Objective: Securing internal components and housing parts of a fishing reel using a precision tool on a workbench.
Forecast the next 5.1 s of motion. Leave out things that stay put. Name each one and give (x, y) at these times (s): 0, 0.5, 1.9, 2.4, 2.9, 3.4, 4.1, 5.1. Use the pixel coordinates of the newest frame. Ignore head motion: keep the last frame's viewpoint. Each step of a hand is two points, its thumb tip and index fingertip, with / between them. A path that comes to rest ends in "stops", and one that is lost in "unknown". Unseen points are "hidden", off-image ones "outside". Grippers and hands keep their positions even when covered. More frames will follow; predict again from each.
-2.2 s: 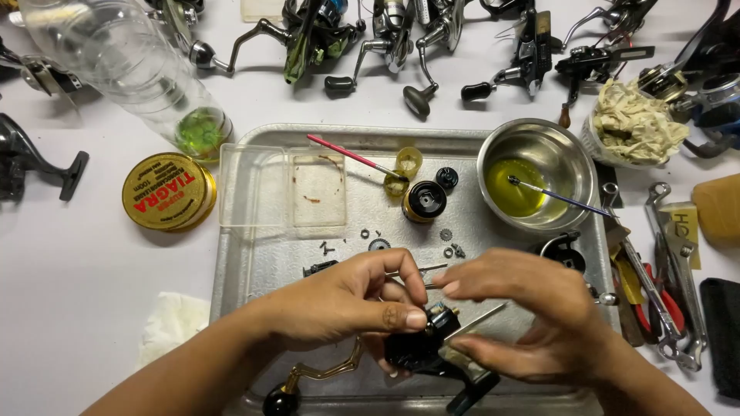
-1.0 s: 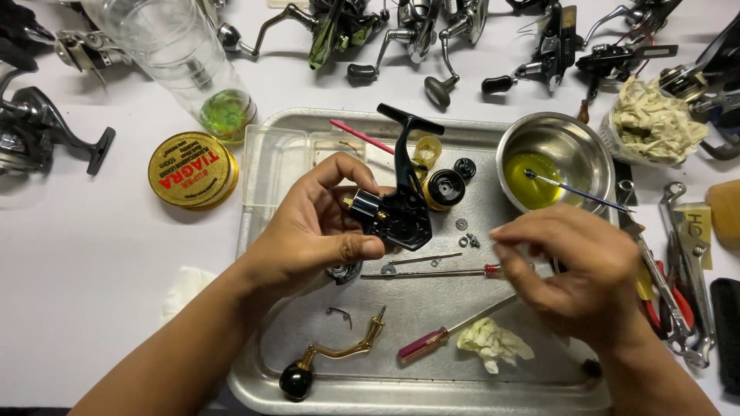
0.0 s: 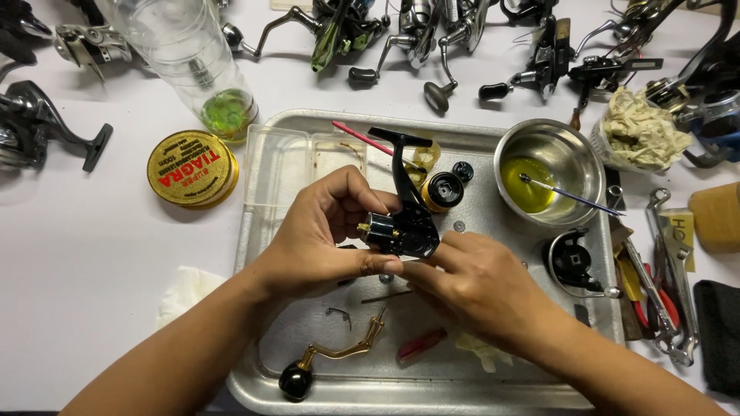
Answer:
black fishing reel body: (407, 222) (406, 228) (408, 229) (411, 234) (415, 238) (416, 247) (417, 259) (410, 225)
screwdriver with clear and red handle: (393, 296) (478, 279) (487, 277) stops
left hand: (395, 270)/(373, 214) (395, 279)/(375, 221) (404, 279)/(378, 225) (407, 282)/(387, 232) (409, 287)/(390, 237) (406, 292)/(389, 242) (405, 306)/(392, 251) (398, 269)/(378, 222)
right hand: (403, 276)/(394, 263) (408, 277)/(410, 277) (439, 275)/(439, 269) (471, 245)/(480, 233) (467, 251)/(477, 238) (468, 247)/(479, 241) (483, 242)/(486, 244) (457, 318)/(472, 317)

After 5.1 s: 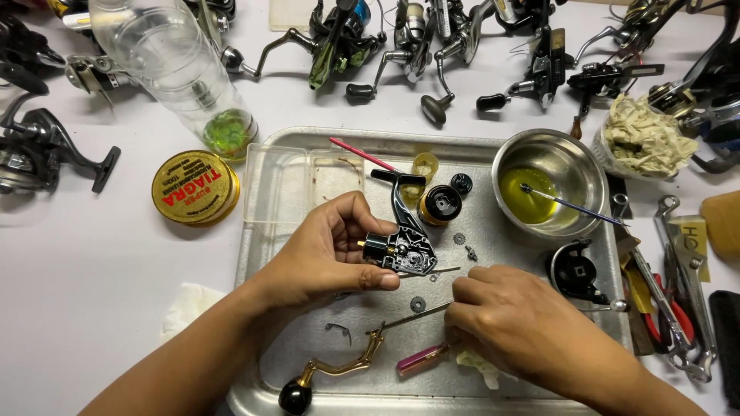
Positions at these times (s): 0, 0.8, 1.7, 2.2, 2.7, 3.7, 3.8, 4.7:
black fishing reel body: (404, 240) (402, 241) (421, 278) (419, 282) stops
pink-handled screwdriver: (423, 357) (423, 356) (632, 281) (588, 345) (573, 346) (591, 365) (579, 373) (574, 360)
left hand: (392, 284)/(372, 237) (394, 285)/(372, 239) (403, 323)/(387, 269) (404, 332)/(387, 276) stops
right hand: (456, 332)/(472, 331) (444, 348)/(467, 347) (542, 291)/(574, 274) (498, 333)/(509, 325) (485, 327)/(501, 324) (504, 330)/(507, 329) (497, 343)/(503, 341) (491, 345)/(495, 332)

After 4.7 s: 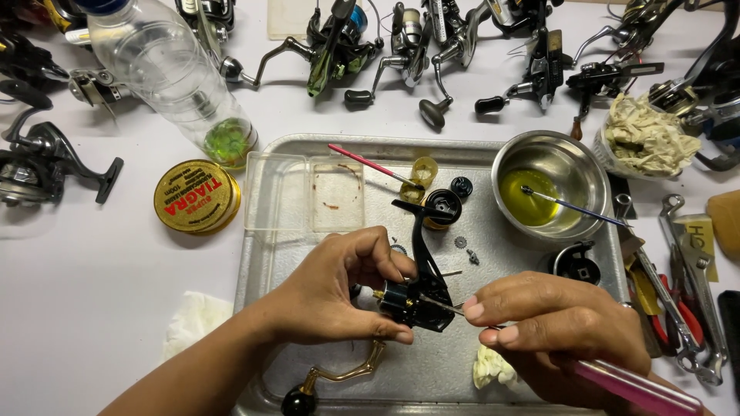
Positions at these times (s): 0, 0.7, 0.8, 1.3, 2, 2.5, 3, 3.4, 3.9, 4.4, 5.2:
pink-handled screwdriver: (578, 365) (589, 369) (587, 367) (575, 345) (581, 335) (576, 330) (577, 331) (575, 333) (574, 333) (578, 327) (572, 290)
right hand: (494, 351)/(497, 337) (498, 347)/(517, 340) (501, 350)/(512, 337) (489, 336)/(503, 332) (496, 336)/(509, 329) (494, 334)/(509, 327) (490, 329)/(505, 325) (490, 333)/(504, 325) (489, 329)/(501, 322) (493, 322)/(506, 318) (496, 302)/(515, 293)

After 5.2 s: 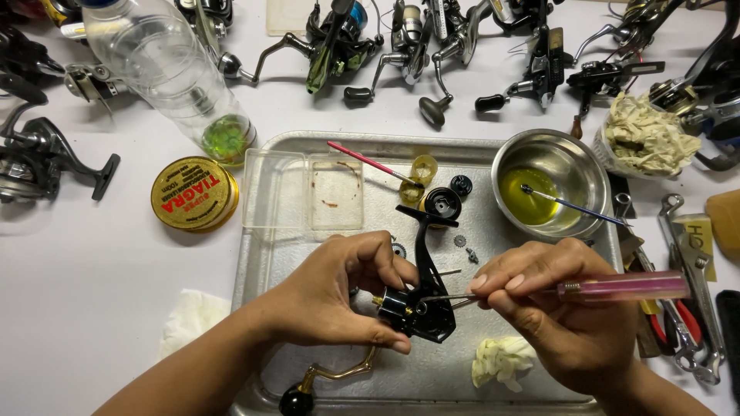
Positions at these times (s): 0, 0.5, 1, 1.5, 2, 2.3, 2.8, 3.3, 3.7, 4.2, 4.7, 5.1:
pink-handled screwdriver: (572, 289) (580, 297) (582, 329) (583, 336) (569, 381) (538, 375) (574, 371) (561, 374) (581, 356) (580, 348) (567, 352) (576, 333)
left hand: (400, 350)/(387, 289) (399, 352)/(386, 288) (401, 351)/(386, 288) (401, 350)/(386, 288) (401, 347)/(386, 286) (407, 349)/(411, 303) (407, 347)/(409, 287) (407, 350)/(416, 295) (406, 349)/(415, 294) (404, 346)/(410, 285) (407, 350)/(408, 289) (407, 348)/(404, 291)
right hand: (496, 301)/(515, 292) (501, 301)/(525, 292) (493, 320)/(510, 319) (496, 325)/(507, 322) (479, 344)/(489, 344) (480, 352)/(485, 351) (497, 354)/(519, 352) (472, 348)/(486, 352) (491, 338)/(505, 335) (503, 337)/(517, 331) (484, 341)/(497, 341) (492, 325)/(504, 325)

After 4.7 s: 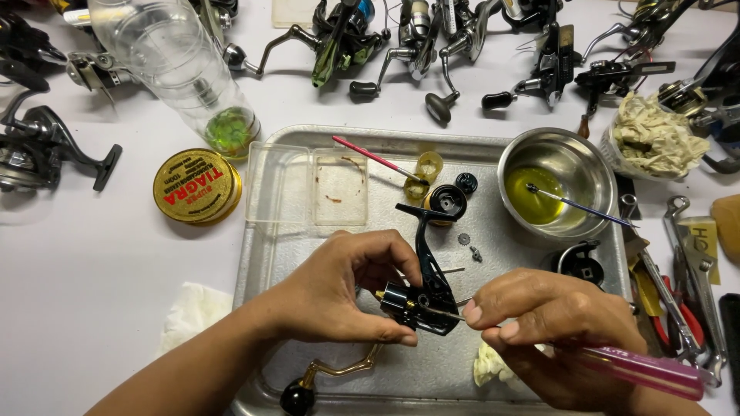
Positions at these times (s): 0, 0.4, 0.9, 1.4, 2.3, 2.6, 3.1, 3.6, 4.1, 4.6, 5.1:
pink-handled screwdriver: (578, 352) (587, 334) (575, 333) (570, 350) (580, 318) (585, 315) (591, 308) (595, 305) (582, 329) (585, 324) (508, 348)
left hand: (413, 347)/(415, 286) (413, 345)/(410, 288) (414, 346)/(408, 290) (415, 351)/(421, 294) (416, 351)/(419, 295) (416, 349)/(417, 294) (415, 347)/(414, 291) (418, 334)/(412, 274) (420, 330)/(407, 276) stops
right hand: (492, 340)/(507, 340) (501, 324)/(514, 325) (493, 327)/(507, 323) (485, 337)/(501, 334) (493, 319)/(514, 311) (497, 315)/(527, 305) (510, 302)/(539, 293) (512, 297)/(544, 295) (495, 324)/(524, 318) (501, 311)/(538, 304) (479, 344)/(513, 359)

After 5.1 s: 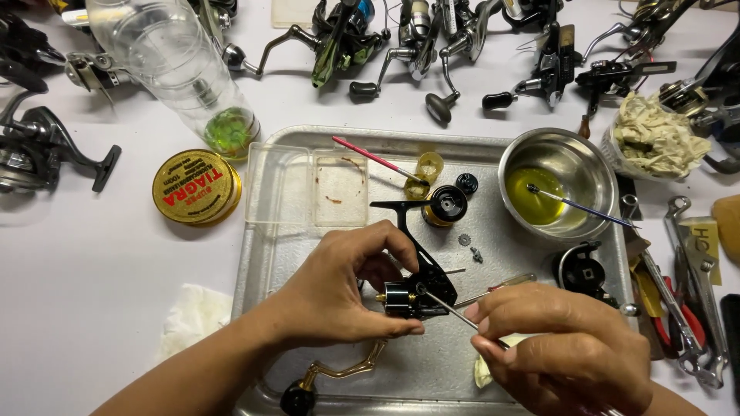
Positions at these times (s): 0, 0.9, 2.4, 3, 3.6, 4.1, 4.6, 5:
black fishing reel body: (422, 285) (423, 284) (426, 300) (428, 296) (424, 299) stops
pink-handled screwdriver: (509, 349) (476, 356) (549, 345) (538, 347) (533, 335) (529, 352) (533, 356) (546, 349)
left hand: (425, 333)/(414, 273) (424, 332)/(412, 271) (409, 333)/(429, 284) (404, 317)/(429, 279) (396, 310)/(424, 281) (405, 309)/(425, 282) (398, 311)/(426, 284) (396, 311)/(424, 284)
right hand: (480, 345)/(514, 359) (456, 361)/(480, 374) (471, 328)/(499, 325) (463, 333)/(492, 323) (459, 329)/(488, 319) (454, 338)/(481, 335) (460, 340)/(487, 339) (472, 334)/(497, 332)

